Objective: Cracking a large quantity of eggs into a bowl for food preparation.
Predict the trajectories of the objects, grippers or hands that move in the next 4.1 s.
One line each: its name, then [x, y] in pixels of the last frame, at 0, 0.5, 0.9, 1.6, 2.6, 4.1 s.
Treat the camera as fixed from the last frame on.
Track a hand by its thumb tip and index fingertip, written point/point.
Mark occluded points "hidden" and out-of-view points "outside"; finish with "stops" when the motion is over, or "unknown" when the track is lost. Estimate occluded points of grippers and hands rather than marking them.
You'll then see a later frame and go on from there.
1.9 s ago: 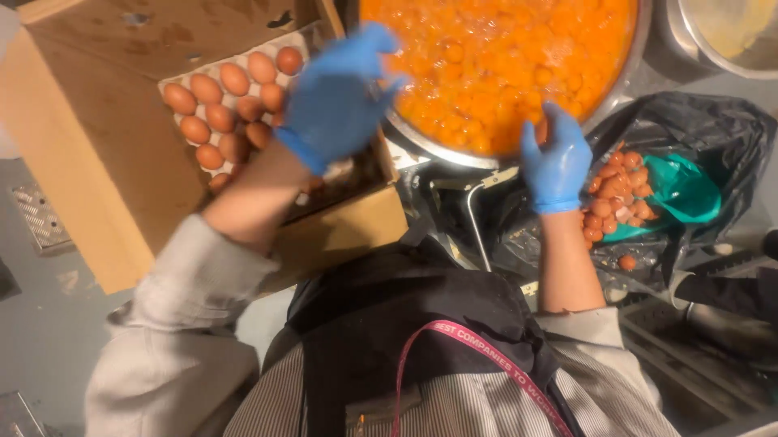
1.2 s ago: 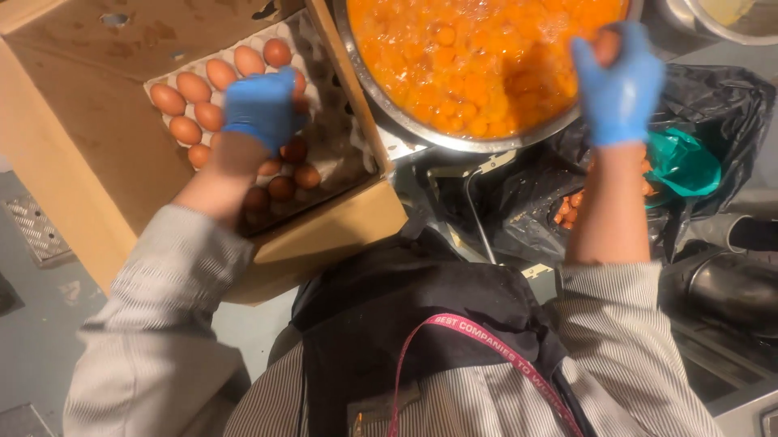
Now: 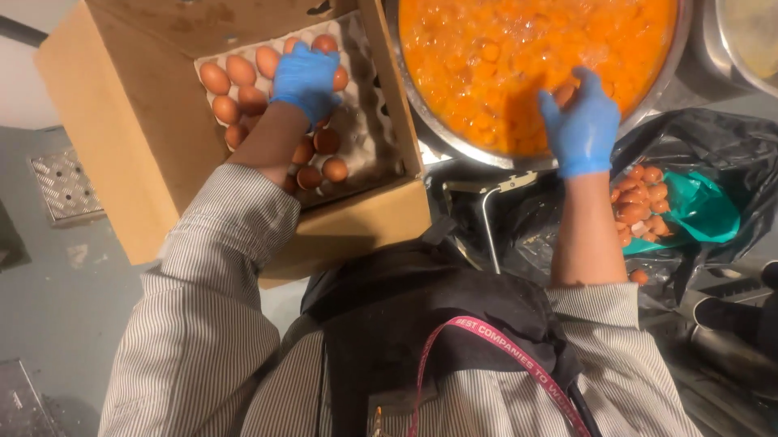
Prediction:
brown egg: [566, 92] [733, 128] hidden hidden hidden hidden
brown egg: [337, 79] [330, 32] [560, 132] [568, 88] hidden hidden
brown egg: [325, 46] [325, 46] [325, 46] hidden [549, 135] hidden
brown egg: [334, 170] [334, 170] [334, 170] [334, 170] hidden [554, 147]
left hand: [327, 98]/[323, 76] [338, 57]/[327, 26] [555, 149]/[556, 109] [329, 45]/[335, 19] [374, 123]/[368, 86] [348, 119]/[335, 102]
right hand: [541, 98]/[573, 76] [691, 127]/[733, 106] [543, 138]/[586, 91] [549, 91]/[574, 82] [532, 131]/[553, 113] [534, 147]/[560, 126]

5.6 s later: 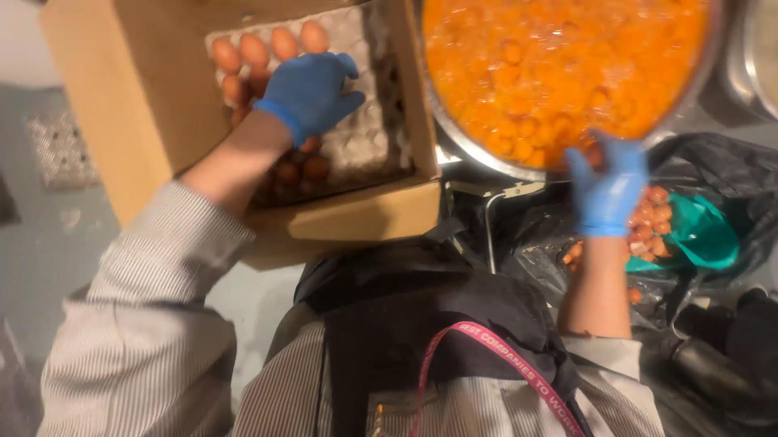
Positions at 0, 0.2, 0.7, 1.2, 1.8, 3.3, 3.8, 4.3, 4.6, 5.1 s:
brown egg: [593, 154] [630, 124] [773, 166] hidden hidden hidden hidden hidden hidden hidden
brown egg: hidden [351, 101] [326, 65] [570, 160] [638, 109] hidden hidden hidden hidden hidden
brown egg: [341, 65] [341, 65] [341, 65] [341, 65] [349, 72] [639, 114] hidden hidden hidden hidden
brown egg: [314, 38] [314, 38] [314, 38] [314, 38] [314, 38] [349, 44] [463, 60] [602, 172] [651, 138] [763, 221]
brown egg: [315, 168] [315, 168] [315, 168] [315, 168] [315, 168] [315, 168] [315, 168] [325, 153] [332, 144] [345, 126]
left hand: [363, 96]/[353, 77] [339, 113]/[339, 94] [324, 55]/[320, 65] [573, 187]/[583, 109] [348, 83]/[348, 62] [344, 52]/[345, 31] [463, 85]/[456, 42] [387, 141]/[383, 107] [333, 167]/[329, 169] [347, 148]/[351, 123]
right hand: [571, 154]/[591, 136] [612, 131]/[637, 113] [720, 159]/[750, 145] [541, 169]/[592, 126] [616, 112]/[645, 100] [627, 118]/[646, 110] [683, 208]/[745, 192] [580, 165]/[603, 150] [627, 136]/[653, 124] [735, 217]/outside

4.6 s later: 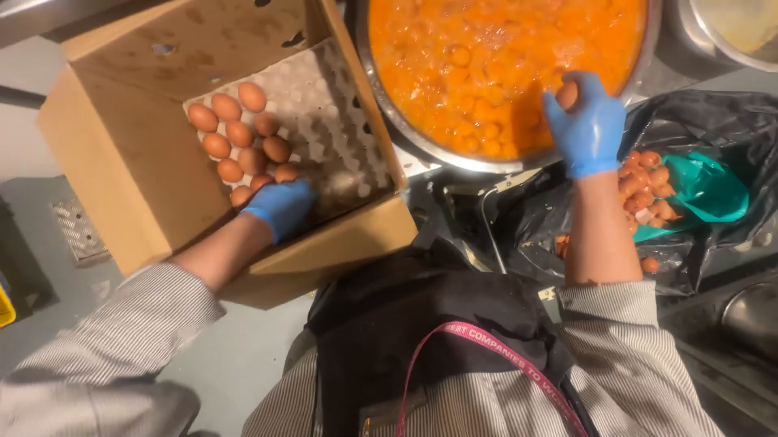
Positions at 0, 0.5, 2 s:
brown egg: [568, 93] [704, 144] hidden
brown egg: [275, 176] [272, 160] [689, 137]
brown egg: [287, 174] hidden [251, 122]
left hand: [292, 197]/[290, 199] [275, 182]/[274, 157] [272, 152]/[256, 111]
right hand: [550, 97]/[569, 79] [681, 146]/[731, 120] [659, 136]/[723, 105]

